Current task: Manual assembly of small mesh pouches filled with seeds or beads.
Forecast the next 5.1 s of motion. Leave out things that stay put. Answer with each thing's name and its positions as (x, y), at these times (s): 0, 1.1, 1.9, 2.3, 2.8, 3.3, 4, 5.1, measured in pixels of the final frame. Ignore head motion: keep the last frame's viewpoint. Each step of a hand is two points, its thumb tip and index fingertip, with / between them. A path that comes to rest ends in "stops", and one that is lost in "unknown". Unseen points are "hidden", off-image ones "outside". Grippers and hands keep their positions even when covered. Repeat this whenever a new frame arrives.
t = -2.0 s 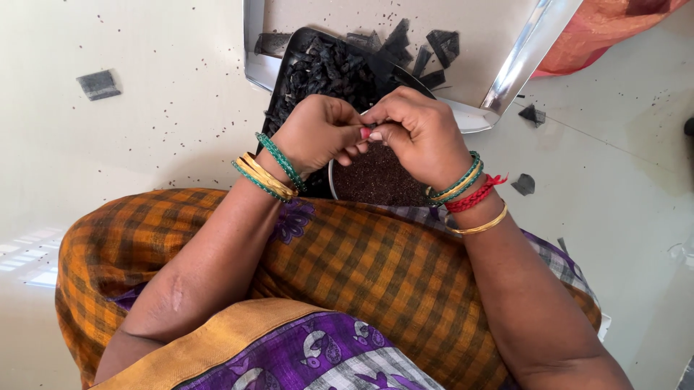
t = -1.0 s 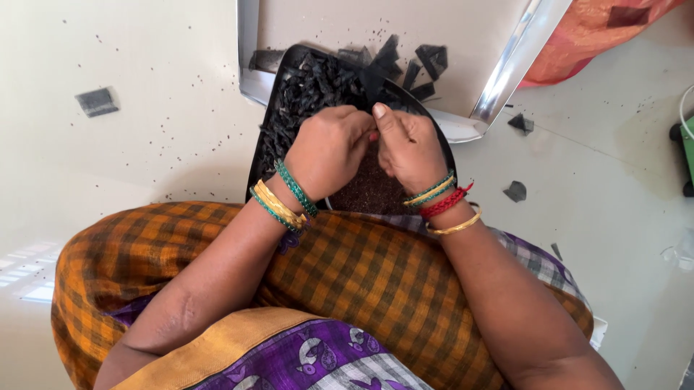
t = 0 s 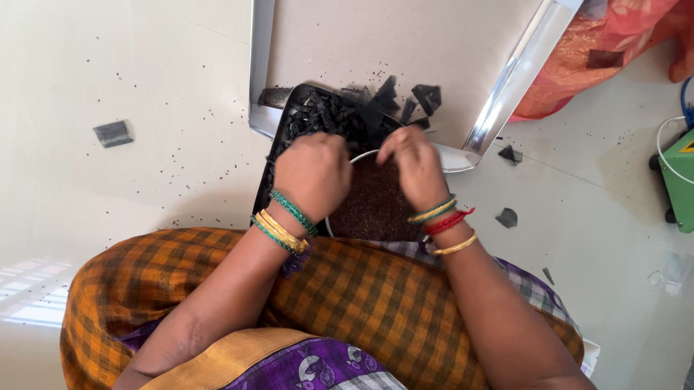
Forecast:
black mesh piece: (408, 110) (370, 147) (378, 151) (369, 150) (376, 154) (368, 158) (352, 147) (353, 145)
left hand: (344, 154)/(336, 157) (360, 145)/(364, 144) (368, 153)/(369, 153) (363, 147)/(365, 148) (371, 160)/(365, 155) (360, 148)/(363, 145) (346, 138)/(353, 138) (345, 141)/(354, 138)
right hand: (395, 138)/(384, 153) (385, 142)/(386, 137) (367, 166)/(381, 151) (379, 157)/(382, 145) (376, 162)/(388, 158) (379, 157)/(389, 154) (357, 208)/(356, 207) (359, 210)/(365, 208)

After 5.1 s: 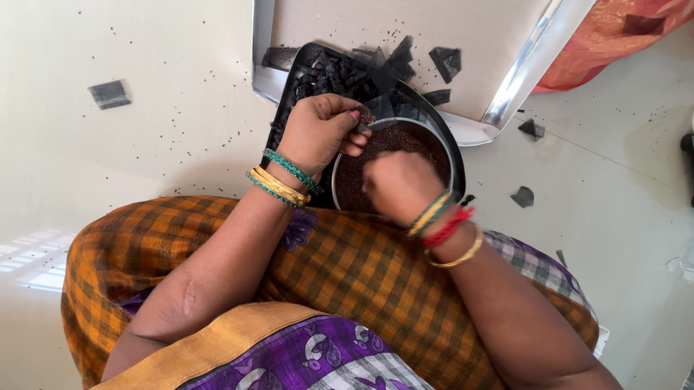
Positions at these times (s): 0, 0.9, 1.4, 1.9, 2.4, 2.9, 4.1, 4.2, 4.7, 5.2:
black mesh piece: (364, 117) (376, 129) (378, 122) (377, 118) (379, 120) (380, 119) (383, 119) (381, 115) (375, 103) (389, 127)
left hand: (356, 112)/(365, 110) (363, 125)/(370, 116) (359, 116)/(366, 107) (362, 119)/(369, 103) (371, 121)/(370, 113) (376, 126)/(369, 89) (382, 129)/(395, 120) (379, 127)/(391, 120) (369, 112)/(382, 106) (387, 134)/(394, 137)
right hand: (367, 188)/(374, 186) (390, 121)/(390, 117) (402, 117)/(397, 110) (390, 119)/(392, 110) (386, 124)/(383, 112) (389, 122)/(385, 111) (392, 115)/(394, 111) (390, 115)/(394, 111) (385, 120)/(385, 114) (399, 129)/(382, 112)

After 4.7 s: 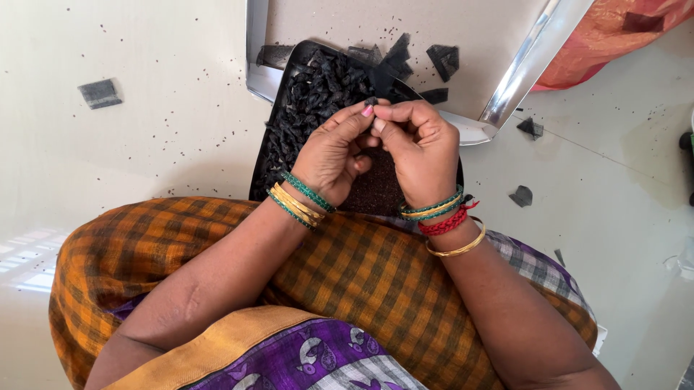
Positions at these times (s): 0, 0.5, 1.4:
black mesh piece: (371, 103) (386, 127) (382, 122)
left hand: (365, 112)/(378, 106) (383, 134)/(390, 137) (381, 131)/(379, 147)
right hand: (381, 120)/(381, 114) (395, 129)/(378, 112) (385, 116)/(392, 120)

